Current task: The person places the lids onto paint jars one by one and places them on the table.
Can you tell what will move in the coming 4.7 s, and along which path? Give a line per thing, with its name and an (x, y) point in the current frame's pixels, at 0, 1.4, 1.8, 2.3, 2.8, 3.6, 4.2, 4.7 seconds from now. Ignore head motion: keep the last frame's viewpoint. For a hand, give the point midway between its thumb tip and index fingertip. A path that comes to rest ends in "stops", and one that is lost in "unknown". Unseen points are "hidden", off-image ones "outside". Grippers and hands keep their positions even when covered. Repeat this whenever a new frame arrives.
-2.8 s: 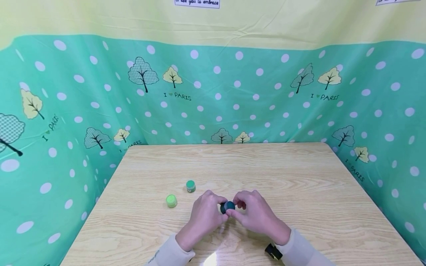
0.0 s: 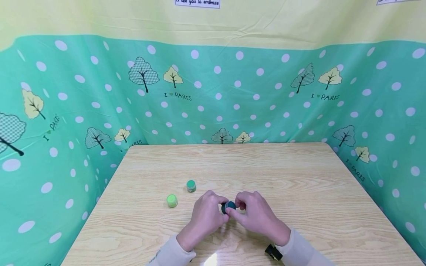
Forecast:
dark teal jar lid: (230, 205) (230, 206) (230, 205) (230, 205) (230, 206) (230, 206) (229, 204) (225, 198)
left hand: (226, 212) (228, 211) (227, 211) (227, 211) (228, 211) (228, 212) (226, 209) (222, 203)

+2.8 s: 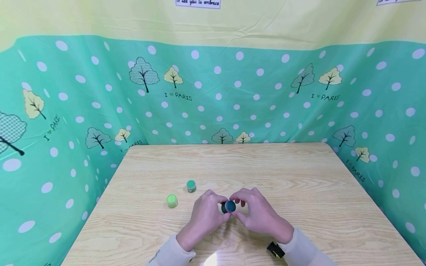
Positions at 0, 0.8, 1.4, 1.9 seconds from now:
dark teal jar lid: (230, 206) (230, 206) (229, 204) (225, 198)
left hand: (229, 211) (228, 212) (226, 209) (222, 203)

